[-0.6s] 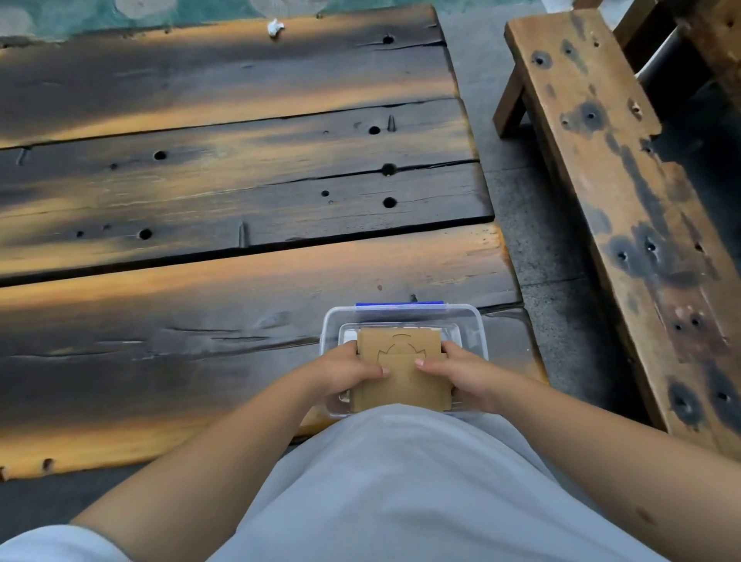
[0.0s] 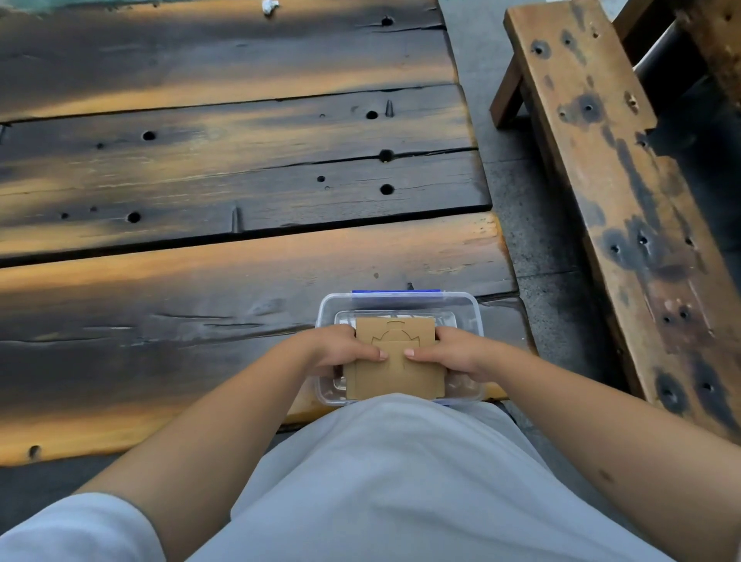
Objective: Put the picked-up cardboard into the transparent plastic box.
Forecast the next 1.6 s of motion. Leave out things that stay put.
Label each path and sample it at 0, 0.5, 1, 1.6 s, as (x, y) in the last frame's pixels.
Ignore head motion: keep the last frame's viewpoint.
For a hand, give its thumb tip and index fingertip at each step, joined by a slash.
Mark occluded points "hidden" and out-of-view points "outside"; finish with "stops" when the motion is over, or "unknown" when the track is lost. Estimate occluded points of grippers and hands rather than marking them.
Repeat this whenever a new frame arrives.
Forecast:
brown cardboard piece: (395, 357) (394, 329) stops
transparent plastic box with blue clips: (399, 346) (398, 323) stops
left hand: (389, 358)/(377, 356) (391, 318)/(371, 300) (393, 313)/(374, 298) (362, 302)/(374, 312)
right hand: (401, 354)/(404, 347) (396, 319)/(405, 305) (399, 300)/(409, 299) (422, 298)/(418, 312)

